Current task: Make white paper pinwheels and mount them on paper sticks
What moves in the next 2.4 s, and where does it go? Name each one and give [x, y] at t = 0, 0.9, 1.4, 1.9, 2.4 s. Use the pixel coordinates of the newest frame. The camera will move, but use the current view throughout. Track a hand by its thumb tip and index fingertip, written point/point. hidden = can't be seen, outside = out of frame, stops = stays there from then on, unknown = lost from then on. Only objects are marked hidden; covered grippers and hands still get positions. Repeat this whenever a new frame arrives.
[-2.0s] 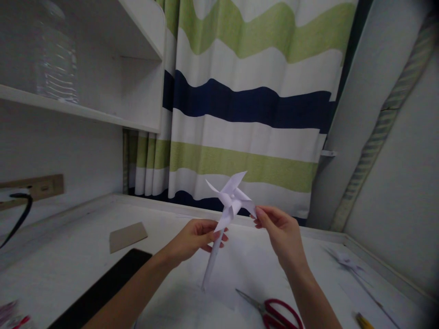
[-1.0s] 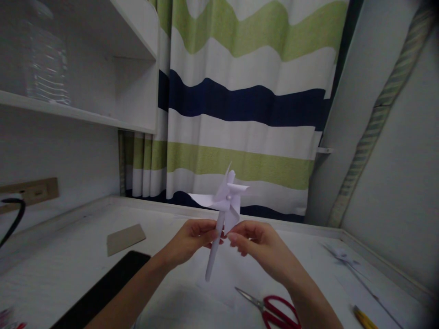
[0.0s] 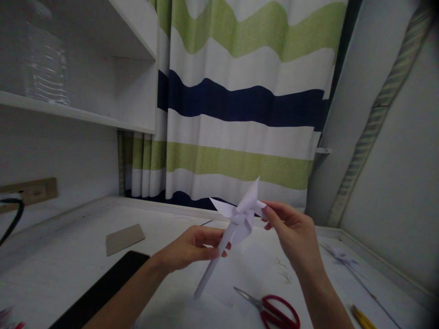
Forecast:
white paper pinwheel on a thick paper stick: [234, 226] [227, 214] [232, 216] [230, 211] [229, 213]
left hand: [224, 257]/[235, 240] [223, 244]/[233, 224] [227, 242]/[233, 243] [225, 242]/[231, 236] [225, 244]/[234, 226]
right hand: [265, 209]/[260, 205] [232, 225]/[234, 236] [222, 230]/[225, 245] [256, 217]/[261, 199] [244, 219]/[241, 222]

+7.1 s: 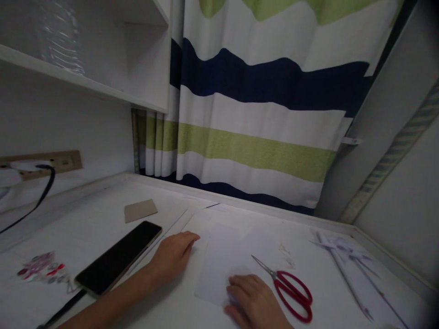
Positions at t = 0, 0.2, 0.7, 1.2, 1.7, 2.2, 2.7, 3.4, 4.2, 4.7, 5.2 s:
white paper sheet: [222, 268] [225, 264] [235, 268] [226, 288] [223, 304] [222, 309] [221, 312] [223, 311] [226, 309] [231, 303] [234, 300]
left hand: [194, 243]/[202, 240] [201, 243]/[206, 241] [218, 277]/[221, 246] [225, 288]/[226, 275] [223, 285]/[218, 277] [225, 289]/[212, 289] [225, 292]/[209, 290] [225, 295]/[210, 292] [212, 262]/[201, 294] [217, 269]/[207, 311] [220, 277]/[209, 322]
right hand: [226, 304]/[227, 291] [242, 298]/[233, 291] [260, 271]/[254, 274] [248, 289]/[252, 268] [240, 291]/[240, 303] [244, 286]/[249, 313] [243, 287]/[246, 313] [245, 285]/[249, 311] [248, 285]/[257, 313] [249, 282]/[255, 307] [251, 281]/[259, 305]

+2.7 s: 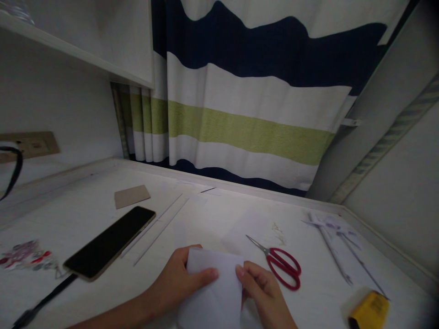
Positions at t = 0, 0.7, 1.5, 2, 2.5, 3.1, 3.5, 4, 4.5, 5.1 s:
white paper sheet: [213, 291] [216, 290] [218, 288] [223, 282] [226, 279] [230, 277] [234, 271] [236, 265] [236, 262] [235, 261]
left hand: [217, 272]/[202, 271] [218, 275]/[202, 272] [204, 245]/[193, 275] [210, 251]/[199, 290] [212, 259]/[202, 300] [218, 270]/[200, 307] [220, 272]/[210, 305] [216, 266]/[206, 293] [210, 261]/[203, 282] [210, 259]/[200, 279]
right hand: [236, 267]/[238, 290] [237, 265]/[241, 287] [241, 265]/[249, 289] [242, 262]/[247, 283] [243, 260]/[251, 282] [249, 253]/[252, 274] [253, 249]/[254, 269] [255, 247]/[255, 265] [256, 246]/[257, 266] [256, 246]/[258, 267]

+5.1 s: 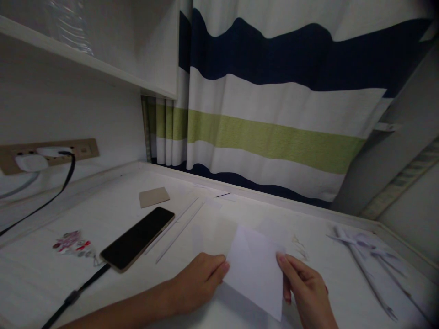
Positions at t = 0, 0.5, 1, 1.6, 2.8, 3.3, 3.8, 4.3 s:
white paper sheet: [254, 270] [239, 249] [257, 248] [250, 244] [265, 261] [264, 277] [278, 267] [271, 253]
left hand: [230, 264]/[219, 284] [231, 232]/[232, 240] [257, 230]/[253, 232] [255, 216]/[254, 218] [261, 235]/[263, 236] [260, 245]/[254, 245] [247, 230]/[245, 232] [256, 222]/[259, 214]
right hand: [277, 257]/[280, 280] [274, 241]/[271, 228] [270, 236]/[262, 232] [275, 235]/[273, 236] [270, 236]/[264, 239] [271, 247]/[265, 255] [289, 242]/[277, 243] [290, 236]/[280, 235]

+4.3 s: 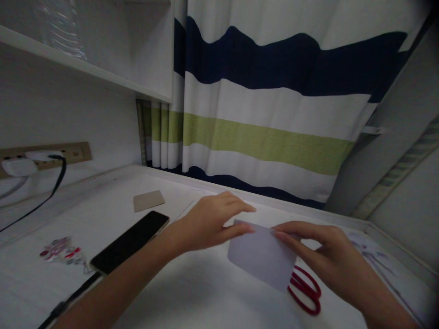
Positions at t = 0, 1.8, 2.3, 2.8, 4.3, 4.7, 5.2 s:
white paper sheet: [263, 255] [262, 208] [252, 221] [271, 232] [246, 234] [257, 237] [262, 238]
left hand: [248, 224]/[251, 216] [236, 192]/[232, 188] [242, 199]/[248, 204] [245, 217]/[262, 211] [247, 203]/[234, 198] [255, 216]/[253, 205] [255, 222]/[253, 224]

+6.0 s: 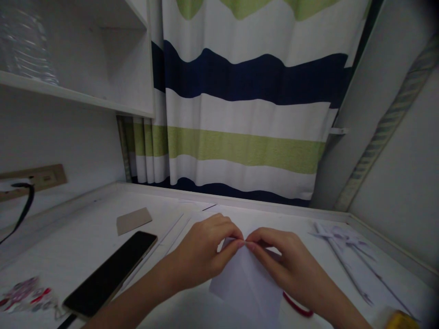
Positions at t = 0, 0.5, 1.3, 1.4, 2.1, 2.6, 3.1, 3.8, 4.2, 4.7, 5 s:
white paper sheet: [247, 283] [226, 239] [245, 262] [243, 258] [241, 255] [248, 266] [274, 248] [254, 250] [245, 263] [243, 264] [244, 287]
left hand: [242, 242]/[242, 247] [216, 214]/[216, 219] [240, 242]/[243, 244] [236, 239]/[239, 243] [235, 231]/[238, 235] [240, 242]/[238, 246] [218, 219]/[217, 221] [230, 222]/[234, 220] [249, 242]/[246, 225] [235, 244]/[245, 243] [235, 259]/[240, 265]
right hand: [252, 246]/[246, 254] [273, 227]/[269, 235] [251, 243]/[246, 246] [251, 243]/[246, 247] [255, 236]/[250, 236] [250, 243]/[247, 251] [278, 228]/[272, 234] [265, 232]/[267, 244] [250, 250]/[263, 261] [257, 252]/[266, 263] [255, 259]/[246, 253]

